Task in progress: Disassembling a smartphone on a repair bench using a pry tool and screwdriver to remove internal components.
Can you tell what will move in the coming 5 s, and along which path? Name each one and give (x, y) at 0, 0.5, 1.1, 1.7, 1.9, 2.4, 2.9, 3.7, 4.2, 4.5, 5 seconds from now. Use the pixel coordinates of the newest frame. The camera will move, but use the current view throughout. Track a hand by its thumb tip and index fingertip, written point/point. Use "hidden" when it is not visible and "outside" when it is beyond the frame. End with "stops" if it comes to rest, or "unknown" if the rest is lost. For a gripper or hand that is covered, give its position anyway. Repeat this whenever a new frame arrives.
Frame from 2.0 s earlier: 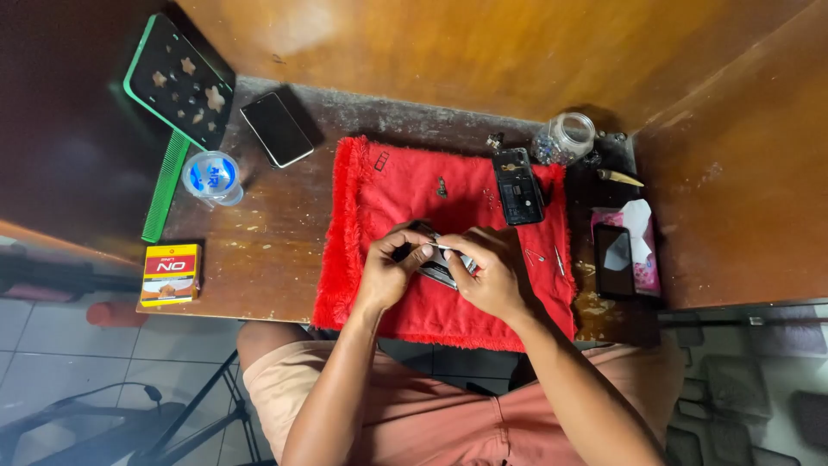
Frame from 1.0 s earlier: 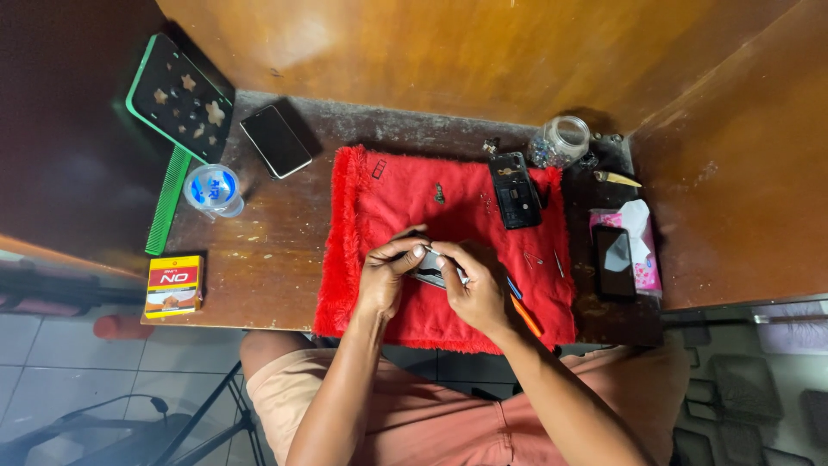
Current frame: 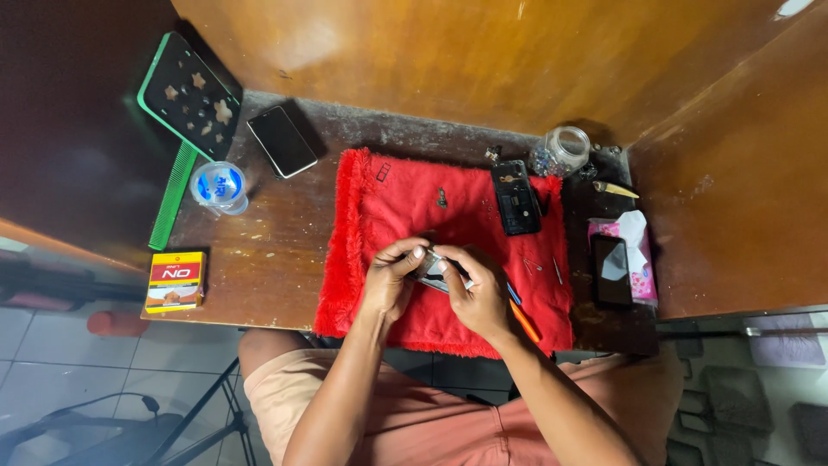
opened smartphone with exposed internals: (439, 272) (438, 272) (443, 268) (444, 265) (444, 264) (447, 269) (447, 267) (449, 262) (442, 254) stops
blue-handled screwdriver: (452, 263) (452, 262) (457, 265) (462, 266) (459, 268) (463, 268) (475, 267) (464, 273) (476, 265) (481, 252) (445, 254)
left hand: (426, 248)/(427, 240) (432, 248)/(430, 237) (434, 253)/(428, 226) (436, 248)/(429, 232) (437, 247)/(432, 237) (441, 253)/(437, 247) (427, 254)/(414, 218) (442, 253)/(436, 226) (403, 235)/(419, 221) (384, 231)/(424, 222) (375, 231)/(428, 220)
right hand: (443, 260)/(432, 251) (440, 261)/(434, 248) (446, 262)/(445, 248) (453, 264)/(452, 258) (450, 268)/(450, 261) (459, 267)/(453, 263) (465, 268)/(464, 258) (455, 273)/(460, 263) (467, 269)/(478, 255) (471, 255)/(485, 241) (439, 254)/(442, 244)

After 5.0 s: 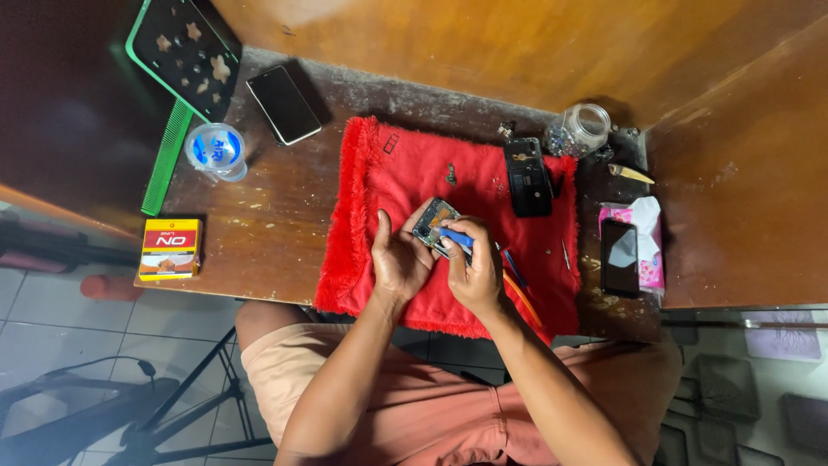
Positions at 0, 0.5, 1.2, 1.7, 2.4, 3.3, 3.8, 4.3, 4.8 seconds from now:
opened smartphone with exposed internals: (446, 230) (446, 231) (457, 238) (462, 245) (466, 248) (474, 247) stops
blue-handled screwdriver: (454, 236) (452, 236) (464, 252) (470, 264) (471, 268) (481, 265) stops
left hand: (380, 208)/(436, 199) (374, 209)/(435, 200) (447, 240)/(440, 204) (448, 248)/(446, 213) (449, 251)/(448, 216) (452, 260)/(457, 209) (455, 257)/(457, 210) (456, 258)/(462, 214) (457, 260)/(464, 218)
right hand: (447, 235)/(452, 226) (445, 236)/(449, 226) (457, 254)/(462, 242) (459, 268)/(478, 255) (457, 268)/(475, 258) (463, 270)/(486, 250) (473, 266)/(474, 269) (469, 271)/(474, 268) (469, 275)/(475, 266)

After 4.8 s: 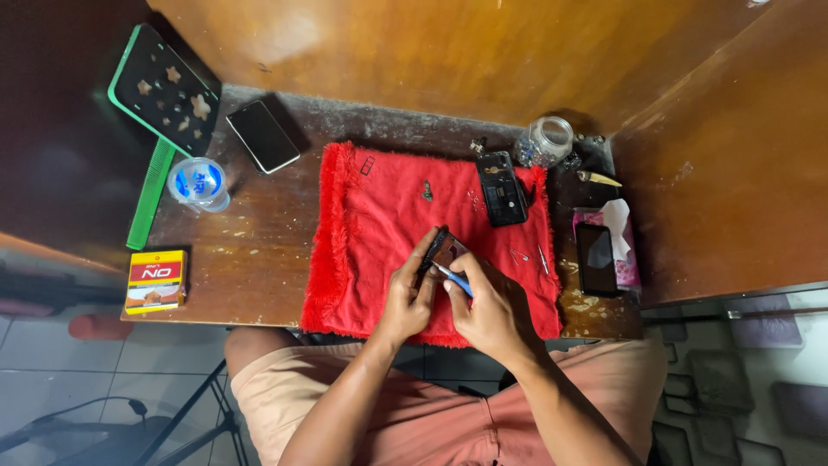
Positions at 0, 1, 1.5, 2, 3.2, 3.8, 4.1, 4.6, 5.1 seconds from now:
opened smartphone with exposed internals: (452, 255) (457, 257) (457, 257) (417, 250) (424, 251) stops
blue-handled screwdriver: (455, 278) (452, 275) (454, 276) (511, 219) (468, 255) (450, 263) (455, 265) (457, 264) (449, 266)
left hand: (434, 270)/(437, 229) (440, 271)/(444, 231) (442, 273)/(445, 233) (386, 241)/(377, 211) (421, 243)/(416, 229) (424, 242)/(422, 232) (427, 239)/(426, 227) (431, 241)/(428, 227) (425, 259)/(388, 206)
right hand: (447, 283)/(452, 274) (450, 271)/(449, 277) (459, 270)/(455, 275) (501, 218)/(504, 210) (457, 254)/(453, 236) (438, 262)/(434, 246) (441, 264)/(434, 249) (444, 265)/(437, 250) (435, 266)/(434, 258)

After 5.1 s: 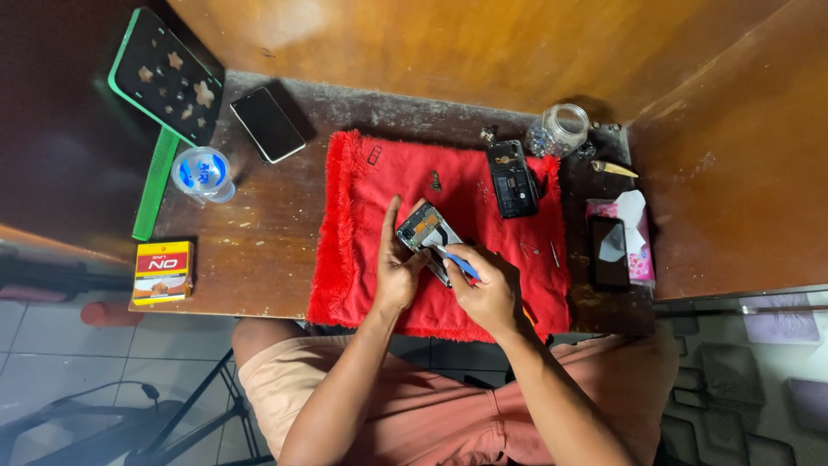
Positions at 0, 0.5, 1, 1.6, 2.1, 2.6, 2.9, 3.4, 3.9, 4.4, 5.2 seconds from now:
left hand: (433, 254)/(395, 199) (432, 255)/(405, 199) (429, 257)/(409, 203) (434, 259)/(418, 205) (431, 255)/(407, 203) (437, 259)/(406, 205) (435, 259)/(404, 203) (438, 261)/(407, 206) (435, 262)/(406, 207) (439, 267)/(413, 209) (438, 271)/(419, 216)
right hand: (444, 262)/(442, 253) (440, 263)/(441, 255) (438, 269)/(437, 262) (444, 267)/(433, 261) (447, 271)/(445, 263) (445, 277)/(452, 267) (446, 283)/(455, 270) (444, 274)/(463, 275) (441, 283)/(458, 260) (447, 278)/(454, 269) (443, 276)/(447, 273)

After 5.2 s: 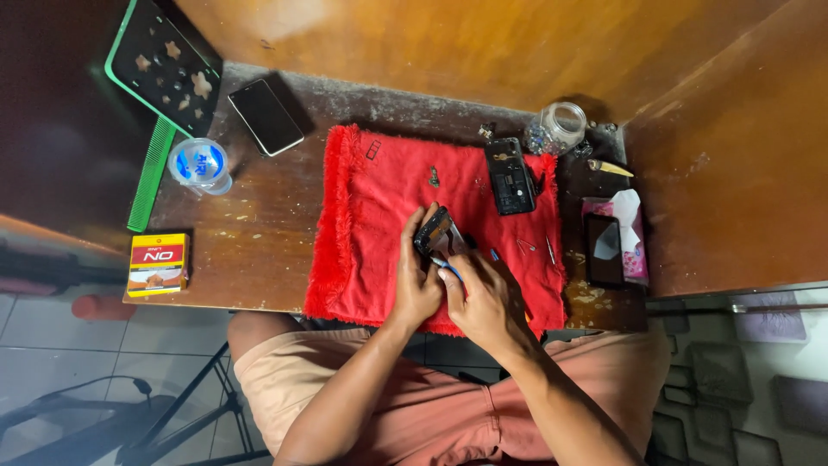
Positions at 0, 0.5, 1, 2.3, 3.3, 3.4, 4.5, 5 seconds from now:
blue-handled screwdriver: (450, 269) (457, 273) (459, 274) (456, 271) (511, 214) (506, 213) (470, 247) (459, 249)
left hand: (436, 265)/(419, 210) (434, 266)/(416, 209) (437, 264)/(415, 207) (432, 265)/(408, 214) (422, 244)/(406, 207) (425, 244)/(415, 212) (434, 233)/(434, 227) (422, 227)/(424, 222)
right hand: (441, 270)/(446, 267) (439, 269)/(446, 265) (445, 269)/(452, 266) (440, 262)/(445, 277) (495, 209)/(503, 210) (493, 209)/(502, 211) (452, 246)/(451, 246) (442, 241)/(442, 244)

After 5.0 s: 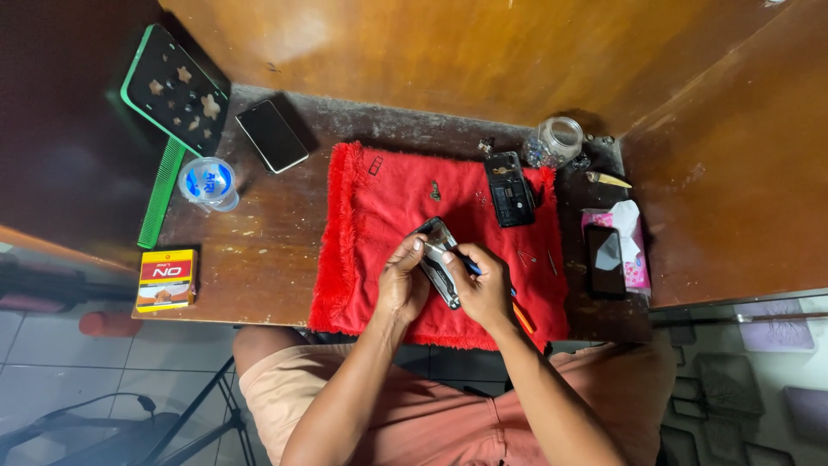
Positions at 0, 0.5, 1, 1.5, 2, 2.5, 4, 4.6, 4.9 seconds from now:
left hand: (424, 241)/(426, 236) (421, 239)/(426, 233) (426, 245)/(425, 236) (428, 246)/(429, 239) (436, 250)/(436, 242) (436, 263)/(398, 207) (438, 259)/(428, 220) stops
right hand: (444, 254)/(444, 257) (440, 255)/(442, 258) (440, 260)/(447, 258) (444, 267)/(447, 258) (453, 267)/(463, 249) (462, 269)/(469, 255) (457, 263)/(462, 254) (462, 265)/(472, 265) (463, 270)/(473, 258)

